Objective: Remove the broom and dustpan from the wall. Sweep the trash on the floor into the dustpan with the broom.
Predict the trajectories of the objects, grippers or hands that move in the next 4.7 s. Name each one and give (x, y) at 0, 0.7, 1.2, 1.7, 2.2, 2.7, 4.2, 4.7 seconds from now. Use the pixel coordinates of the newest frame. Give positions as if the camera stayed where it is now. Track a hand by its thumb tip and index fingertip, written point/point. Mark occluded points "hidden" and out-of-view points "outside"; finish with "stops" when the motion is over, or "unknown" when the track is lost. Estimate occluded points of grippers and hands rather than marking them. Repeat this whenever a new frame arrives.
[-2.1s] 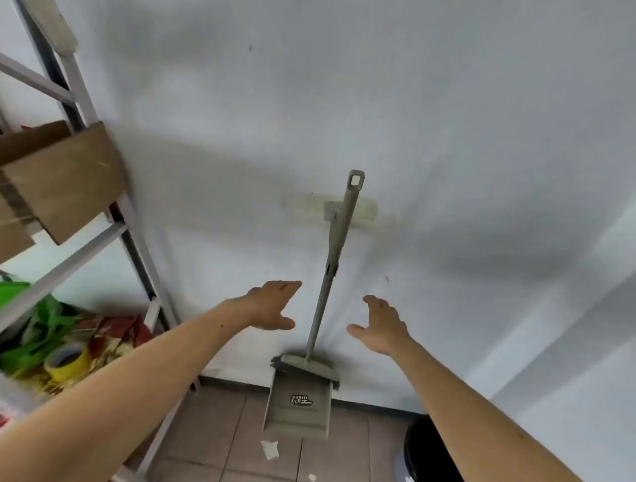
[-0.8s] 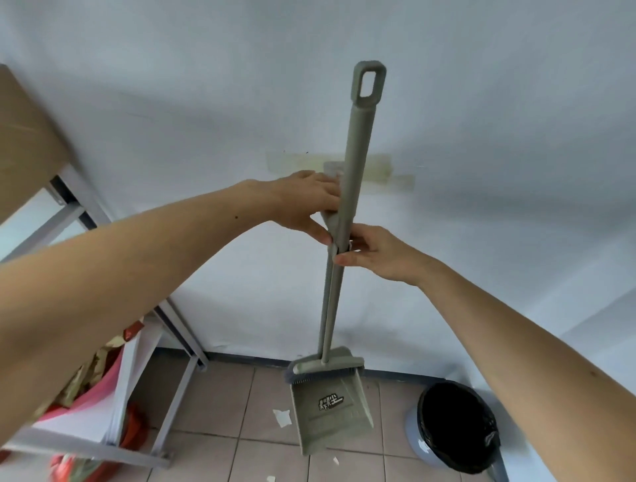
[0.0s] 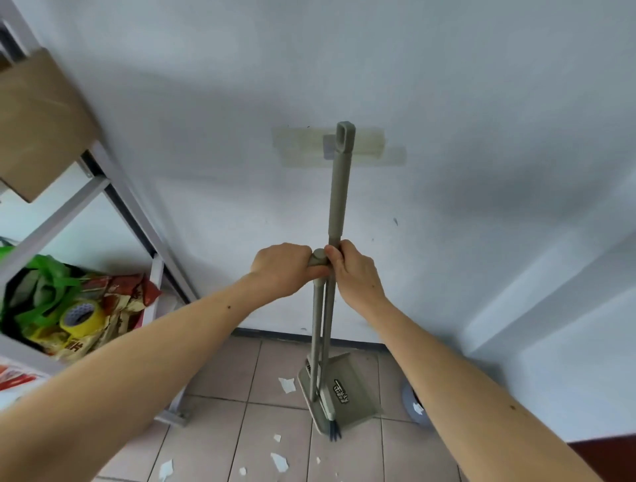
grey-green long-handled broom: (331, 283) (347, 301) (327, 321) (329, 372) (333, 397) (289, 432) outside outside
grey-green long-handled dustpan: (336, 390) (338, 397) (289, 375) (255, 437) (261, 423) (246, 428) (265, 473) outside
left hand: (331, 264)/(300, 271) (315, 298)/(289, 306) (288, 334)/(268, 336) (243, 382)/(215, 400) (233, 390)/(208, 404) (220, 384)/(197, 396) (245, 454)/(217, 461) outside
right hand: (330, 243)/(330, 259) (344, 260)/(343, 265) (321, 295)/(330, 308) (321, 371)/(332, 373) (342, 415)/(348, 421) (307, 460)/(311, 463) outside outside

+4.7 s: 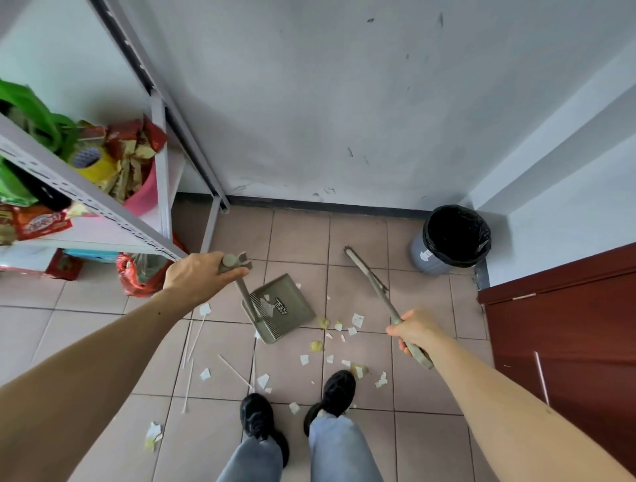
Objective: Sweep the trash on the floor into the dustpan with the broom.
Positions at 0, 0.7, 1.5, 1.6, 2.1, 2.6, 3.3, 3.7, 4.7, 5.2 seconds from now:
grey-green long-handled broom: (388, 304) (282, 350) (345, 403) (324, 415) (295, 465) outside outside outside outside outside
grey-green long-handled dustpan: (275, 307) (227, 338) (232, 399) (232, 406) (235, 440) outside outside outside outside outside
white and yellow paper scraps: (323, 343) (323, 343) (323, 343) (323, 343) (237, 435) outside outside outside outside outside
left hand: (248, 266)/(221, 272) (217, 291)/(195, 291) (217, 354)/(195, 350) (221, 362)/(195, 360) (223, 392)/(195, 386) (250, 438)/(225, 419) (269, 472)/(241, 451) outside/(204, 465) outside outside
right hand: (391, 333)/(398, 335) (302, 381)/(304, 374) (340, 438)/(350, 437) (322, 456)/(330, 453) outside outside outside outside outside outside

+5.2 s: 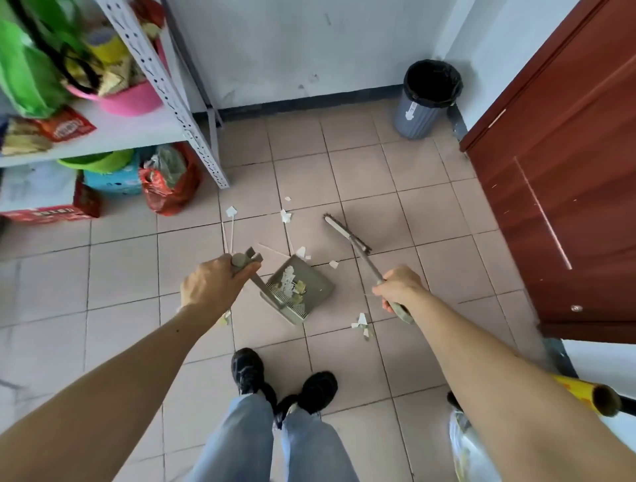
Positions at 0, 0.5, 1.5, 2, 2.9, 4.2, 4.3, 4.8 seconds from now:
grey-green long-handled broom: (369, 263) (332, 280) (290, 295) (323, 304) (381, 373) (352, 345) (358, 341) (328, 332)
grey-green long-handled dustpan: (295, 289) (241, 312) (216, 310) (236, 311) (326, 347) (299, 330) (298, 328) (277, 314)
white and yellow paper scraps: (292, 286) (244, 307) (227, 304) (248, 308) (327, 343) (304, 323) (301, 321) (282, 308)
left hand: (258, 261)/(233, 275) (214, 281)/(189, 298) (191, 281)/(170, 296) (228, 287)/(203, 295) (311, 329)/(289, 318) (282, 308)/(257, 307) (281, 308)/(257, 308) (261, 292)/(239, 296)
right hand: (379, 292)/(382, 291) (344, 310)/(347, 308) (303, 324)/(309, 319) (349, 340)/(348, 334) (390, 412)/(394, 417) (380, 377)/(379, 371) (386, 375)/(384, 369) (346, 364)/(348, 360)

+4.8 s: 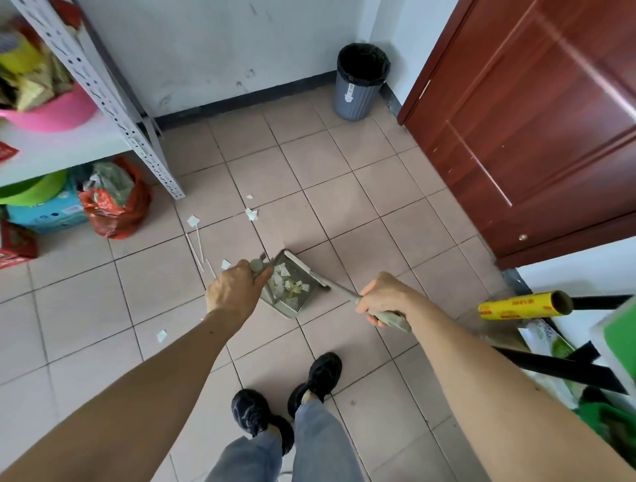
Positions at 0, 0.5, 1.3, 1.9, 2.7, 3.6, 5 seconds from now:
grey-green long-handled broom: (340, 289) (297, 211) (284, 170) (283, 179) (218, 202) (237, 212) (269, 211)
grey-green long-handled dustpan: (288, 284) (248, 246) (250, 196) (242, 201) (201, 263) (255, 307) (282, 294)
white and yellow paper scraps: (287, 283) (249, 245) (251, 192) (242, 200) (201, 262) (254, 303) (282, 291)
left hand: (268, 266)/(245, 277) (219, 235)/(203, 256) (223, 186)/(213, 210) (217, 196)/(209, 221) (166, 271)/(171, 300) (220, 328)/(233, 352) (257, 316)/(268, 339)
right hand: (365, 312)/(365, 310) (321, 231)/(319, 230) (316, 162)/(316, 165) (311, 182)/(310, 184) (251, 198)/(249, 201) (267, 201)/(261, 202) (301, 188)/(292, 191)

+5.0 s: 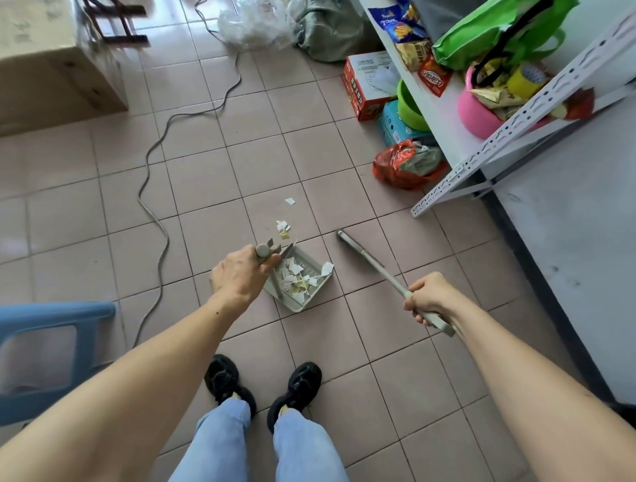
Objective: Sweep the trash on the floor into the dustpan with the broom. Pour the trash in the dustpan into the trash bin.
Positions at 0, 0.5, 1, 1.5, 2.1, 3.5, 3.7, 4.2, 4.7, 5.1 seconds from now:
grey-green long-handled broom: (385, 273) (364, 284) (312, 218) (283, 241) (280, 232) (381, 217) (481, 252) outside outside outside
grey-green long-handled dustpan: (296, 278) (283, 278) (228, 273) (219, 252) (221, 250) (295, 282) (354, 298) (572, 362) outside outside
white and yellow paper scraps: (299, 278) (285, 277) (233, 272) (223, 251) (223, 250) (299, 281) (351, 297) (551, 356) outside outside
left hand: (277, 251)/(256, 262) (269, 257)/(246, 270) (192, 250)/(177, 267) (197, 229)/(182, 244) (196, 230)/(181, 245) (367, 187)/(325, 169) (455, 215)/(417, 183) outside outside outside
right hand: (413, 310)/(409, 299) (406, 314)/(401, 302) (327, 250)/(330, 238) (311, 264)/(313, 259) (297, 257)/(303, 250) (497, 58)/(414, 147) outside/(539, 189) outside outside outside

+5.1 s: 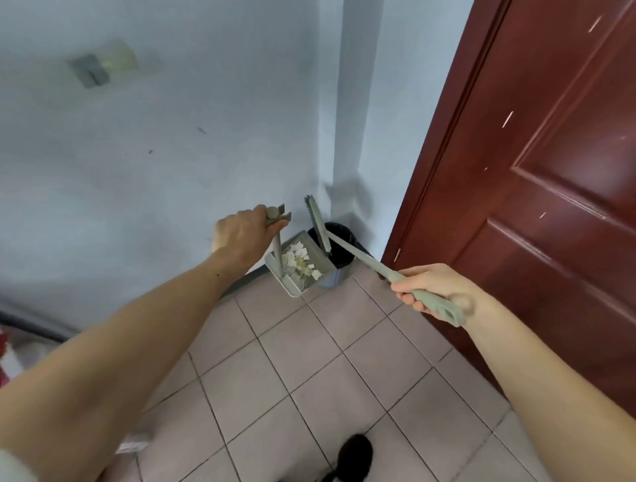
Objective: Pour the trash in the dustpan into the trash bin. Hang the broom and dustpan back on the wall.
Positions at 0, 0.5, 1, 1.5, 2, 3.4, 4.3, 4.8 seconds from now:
grey-green long-handled broom: (366, 258) (398, 242) (390, 246) (392, 254) (396, 251) (385, 257) (364, 222) (307, 172)
grey-green long-handled dustpan: (298, 263) (336, 211) (327, 208) (338, 211) (347, 214) (322, 218) (314, 212) (292, 266)
white and yellow paper scraps: (300, 261) (336, 213) (329, 213) (338, 213) (348, 217) (332, 250) stops
left hand: (285, 217)/(261, 220) (343, 221)/(322, 213) (365, 226)/(342, 245) (380, 248)/(382, 271) (384, 236)/(372, 265) (353, 279)/(320, 284) (326, 200)/(298, 212) (271, 143)/(251, 141)
right hand: (391, 292)/(388, 288) (414, 271)/(407, 267) (401, 275)/(397, 269) (404, 285)/(400, 277) (412, 283)/(407, 273) (403, 292)/(398, 278) (379, 237)/(375, 221) (311, 51)/(287, 125)

